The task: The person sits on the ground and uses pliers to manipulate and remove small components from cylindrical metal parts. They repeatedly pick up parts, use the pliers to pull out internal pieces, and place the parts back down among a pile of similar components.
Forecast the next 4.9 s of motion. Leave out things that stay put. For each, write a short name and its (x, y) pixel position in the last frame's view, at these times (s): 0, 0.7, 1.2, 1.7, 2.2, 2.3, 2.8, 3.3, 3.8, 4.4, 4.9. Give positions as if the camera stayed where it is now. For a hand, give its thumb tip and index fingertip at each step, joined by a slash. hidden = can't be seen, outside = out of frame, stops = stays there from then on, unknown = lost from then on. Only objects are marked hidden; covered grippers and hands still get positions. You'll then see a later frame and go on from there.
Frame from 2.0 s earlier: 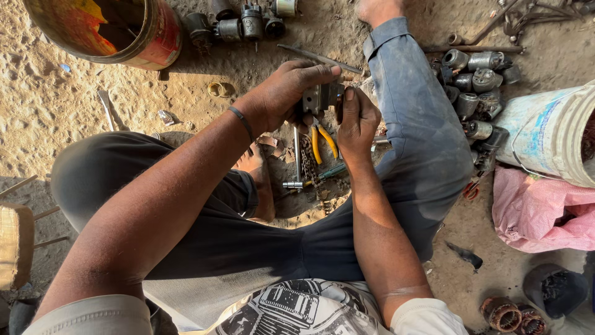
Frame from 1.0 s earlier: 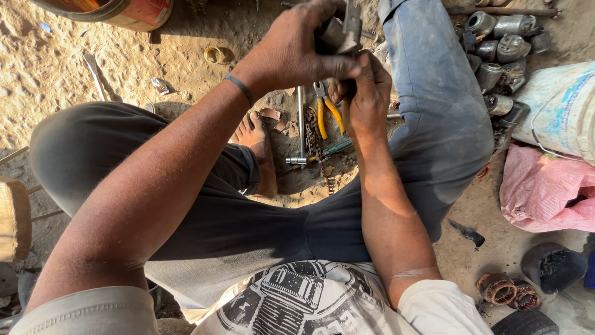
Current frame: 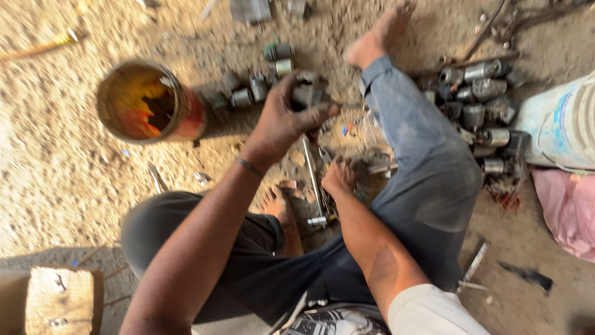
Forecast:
grey cylindrical metal solenoid with copper studs: (308, 96) (329, 94) (313, 107) (300, 131) (292, 104) (294, 102) (294, 129) (291, 118) (293, 116) (292, 110) (319, 133)
yellow-handled pliers: (328, 160) (352, 128) (335, 221) (327, 229) (332, 176) (327, 176) (328, 222) (325, 203) (317, 214) (325, 178) (322, 174)
left hand: (334, 111)/(321, 84) (356, 142)/(343, 82) (326, 152)/(331, 91) (311, 181)/(329, 118) (327, 115)/(298, 109) (323, 108)/(281, 117) (317, 154)/(317, 118) (317, 138)/(305, 122) (321, 137)/(308, 116) (323, 116)/(291, 105) (349, 152)/(317, 107)
right hand: (326, 177)/(342, 157) (352, 147)/(346, 136) (355, 272)/(326, 219) (379, 273)/(326, 250) (324, 218)/(327, 202) (325, 213)/(327, 198) (369, 269)/(317, 246) (321, 240)/(311, 208) (347, 261)/(305, 227) (330, 212)/(329, 191) (371, 127)/(344, 153)

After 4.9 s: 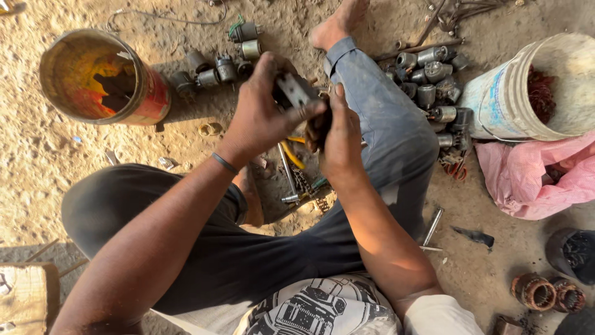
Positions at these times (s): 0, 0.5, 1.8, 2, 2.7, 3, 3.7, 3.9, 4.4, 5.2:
grey cylindrical metal solenoid with copper studs: (295, 94) (303, 93) (295, 95) (297, 93) (285, 89) (284, 90) (276, 95) (284, 97) (243, 90) (170, 77)
left hand: (325, 108)/(291, 66) (330, 115)/(304, 71) (321, 97)/(295, 79) (322, 111)/(299, 76) (310, 95)/(285, 77) (310, 100)/(283, 80) (302, 92)/(276, 84) (305, 95)/(277, 85) unknown
right hand: (344, 87)/(320, 115) (341, 101)/(321, 109) (331, 104)/(317, 114) (337, 101)/(318, 118) (327, 110)/(316, 100) (324, 109)/(315, 103) (318, 113)/(316, 102) (319, 113)/(306, 102) (261, 92)/(257, 96) (265, 132)/(270, 115)

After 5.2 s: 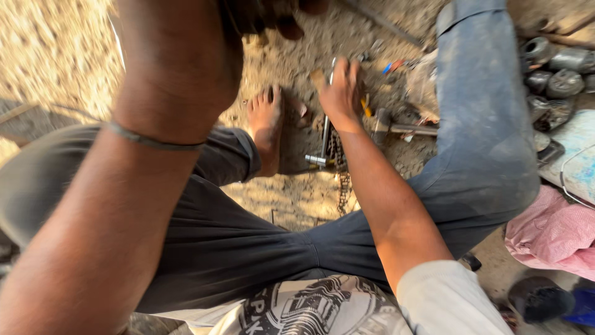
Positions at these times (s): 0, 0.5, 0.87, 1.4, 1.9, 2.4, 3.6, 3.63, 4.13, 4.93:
grey cylindrical metal solenoid with copper studs: (260, 11) (388, 69) (471, 163) (479, 215) (467, 220) (449, 175) (421, 134) (424, 136) (421, 185) (468, 189)
yellow-handled pliers: (358, 98) (349, 122) (411, 125) (395, 207) (394, 207) (385, 196) (367, 149) (366, 153) (367, 140) (369, 120)
left hand: outside/(258, 14) outside (547, 127)/(519, 93) (538, 224)/(494, 179) (518, 240)/(480, 208) (499, 177)/(464, 161) (466, 136)/(440, 133) (468, 136)/(439, 134) (493, 222)/(465, 199) (491, 249)/(520, 160)
right hand: (320, 83)/(334, 64) (346, 124)/(358, 110) (386, 141)/(379, 148) (374, 260)/(371, 207) (378, 262)/(366, 227) (375, 243)/(375, 208) (369, 196)/(381, 184) (366, 199)/(379, 181) (413, 192)/(397, 181) (486, 202)/(483, 191)

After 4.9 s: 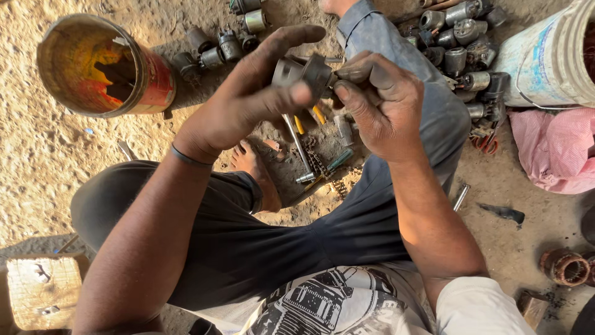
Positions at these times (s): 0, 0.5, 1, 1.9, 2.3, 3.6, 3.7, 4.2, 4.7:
grey cylindrical metal solenoid with copper studs: (304, 77) (251, 40) (246, 32) (253, 71) (260, 79) (251, 70) (254, 73) (257, 78) (255, 71)
yellow-handled pliers: (305, 114) (305, 114) (300, 106) (284, 212) (281, 206) (299, 137) (296, 147) (295, 185) (295, 146)
left hand: (304, 92)/(315, 40) (276, 49)/(267, 14) (267, 42)/(255, 7) (269, 94)/(275, 54) (275, 105)/(286, 64) (289, 77)/(263, 66) (288, 74)/(262, 65) (285, 93)/(280, 62) (287, 85)/(265, 63)
right hand: (337, 86)/(338, 83) (312, 98)/(324, 85) (301, 114)/(303, 117) (350, 214)/(290, 194) (343, 206)/(311, 215) (306, 174)/(302, 141) (306, 174)/(300, 138) (353, 204)/(298, 195) (301, 187)/(289, 170)

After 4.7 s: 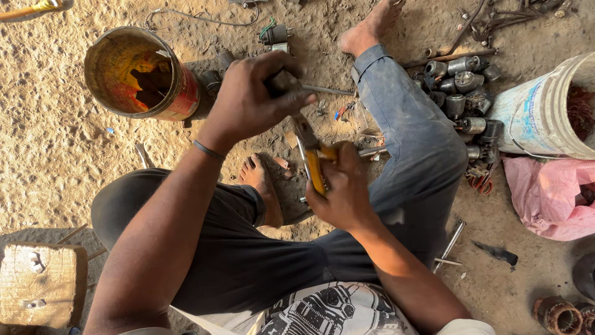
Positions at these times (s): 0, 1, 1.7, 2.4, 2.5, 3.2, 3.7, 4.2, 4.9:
grey cylindrical metal solenoid with copper studs: (285, 84) (293, 89) (294, 72) (283, 72) (262, 66) (284, 63) (329, 97) (335, 109) (328, 106)
yellow-handled pliers: (312, 152) (323, 143) (333, 146) (321, 143) (314, 149) (321, 150) stops
left hand: (311, 99)/(295, 78) (320, 90)/(292, 87) (322, 82)/(302, 71) (306, 68)/(296, 67) (291, 59)/(276, 61) (309, 71)/(291, 51) (342, 115)/(337, 76) (345, 127)/(348, 84) (345, 124)/(341, 84)
right hand: (310, 195)/(299, 178) (322, 175)/(323, 154) (328, 183)/(322, 163) (319, 182)/(320, 167) (314, 179)/(319, 168) (403, 2)/(386, 18) (353, 91)/(335, 115) (349, 103)/(333, 116) (353, 101)/(339, 112)

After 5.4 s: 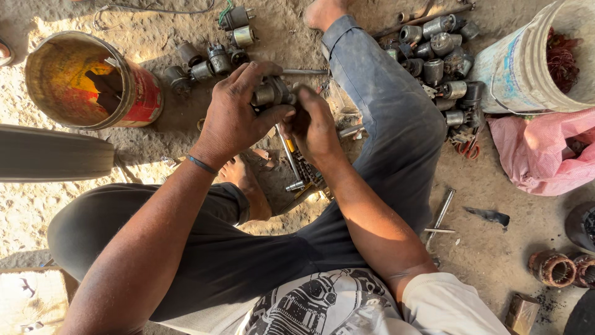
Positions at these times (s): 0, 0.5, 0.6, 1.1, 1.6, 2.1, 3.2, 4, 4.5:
grey cylindrical metal solenoid with copper studs: (272, 93) (273, 96) (272, 95) (288, 102) (281, 96) (275, 95) (261, 96) (274, 103) (278, 102)
left hand: (294, 114)/(279, 73) (291, 115)/(276, 73) (290, 116)/(277, 75) (304, 132)/(299, 82) (294, 119)/(286, 73) (294, 117)/(278, 72) (275, 92)/(263, 82) (287, 115)/(284, 86) (292, 124)/(280, 88)
right hand: (307, 90)/(292, 106) (303, 95)/(291, 105) (308, 92)/(289, 105) (327, 92)/(310, 117) (317, 94)/(304, 116) (310, 85)/(300, 116) (295, 91)/(281, 104) (310, 87)/(304, 104) (312, 89)/(302, 111)

